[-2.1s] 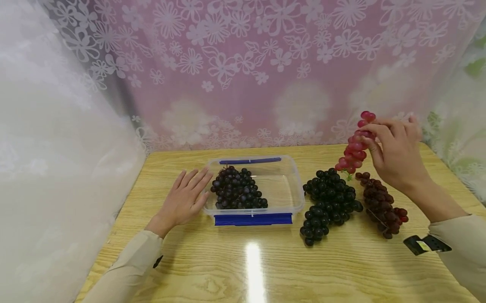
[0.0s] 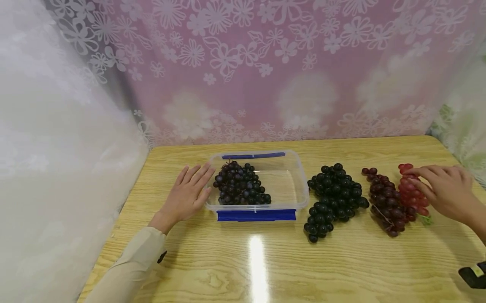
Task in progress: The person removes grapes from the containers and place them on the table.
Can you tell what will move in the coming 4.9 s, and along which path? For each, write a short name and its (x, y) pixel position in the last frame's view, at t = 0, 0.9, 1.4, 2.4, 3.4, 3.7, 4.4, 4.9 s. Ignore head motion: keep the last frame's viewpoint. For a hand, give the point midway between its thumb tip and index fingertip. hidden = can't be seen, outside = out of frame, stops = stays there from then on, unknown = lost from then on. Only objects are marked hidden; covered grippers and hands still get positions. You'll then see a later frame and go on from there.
right hand: (413, 177) (406, 172) (404, 170) (360, 167) (290, 164) (274, 169) (251, 179) (248, 185)

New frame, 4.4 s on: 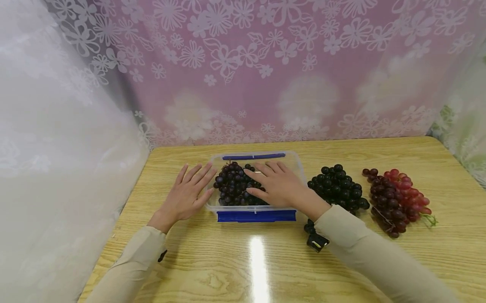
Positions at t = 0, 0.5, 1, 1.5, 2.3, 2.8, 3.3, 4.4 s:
small black grape bunch: (249, 183) (249, 183) (249, 183) (247, 179) (248, 179) (247, 179) (250, 181) (260, 185)
right hand: (252, 180) (248, 186) (249, 190) (247, 189) (246, 192) (247, 191) (249, 188) (258, 189)

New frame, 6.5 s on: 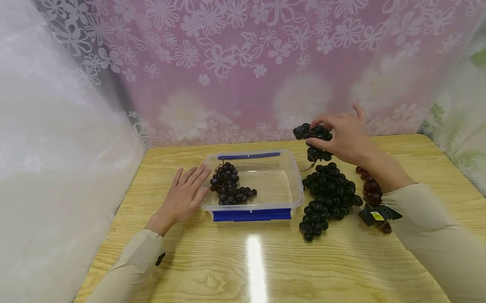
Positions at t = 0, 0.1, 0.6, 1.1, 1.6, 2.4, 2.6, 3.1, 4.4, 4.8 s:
small black grape bunch: (316, 141) (332, 139) (371, 149) (397, 155) (425, 164) (416, 179) stops
right hand: (314, 136) (330, 134) (368, 142) (396, 146) (424, 154) (417, 176) (413, 175) (414, 174) (400, 160) (376, 158)

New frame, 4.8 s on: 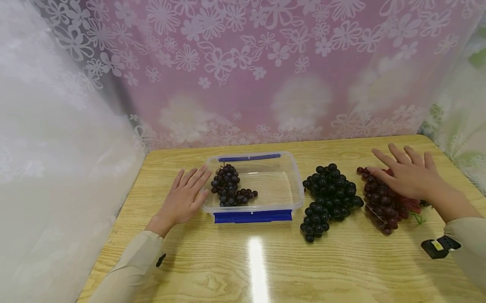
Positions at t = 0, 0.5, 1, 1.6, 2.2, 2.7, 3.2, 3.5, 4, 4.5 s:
right hand: (376, 159) (340, 158) (308, 154) (270, 150) unknown

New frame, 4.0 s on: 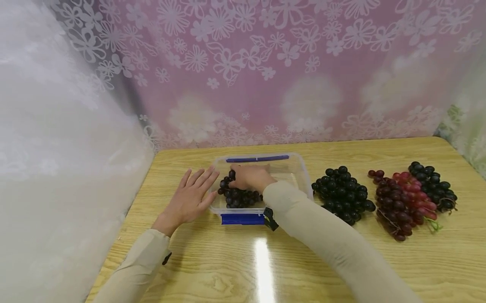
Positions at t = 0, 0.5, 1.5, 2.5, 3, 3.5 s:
dark purple grape bunch: (235, 191) (235, 191) (237, 192) (232, 175) (235, 166) (254, 152)
right hand: (235, 174) (237, 173) (238, 178) (234, 155) (239, 146) (260, 132)

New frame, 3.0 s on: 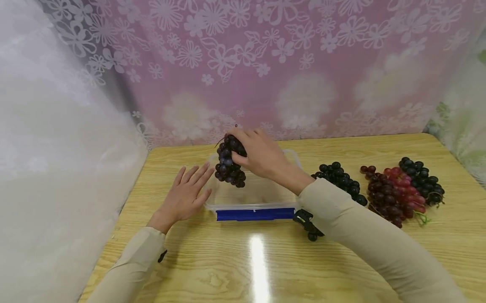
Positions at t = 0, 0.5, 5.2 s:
dark purple grape bunch: (230, 162) (248, 149) hidden
right hand: (234, 143) (255, 129) unknown

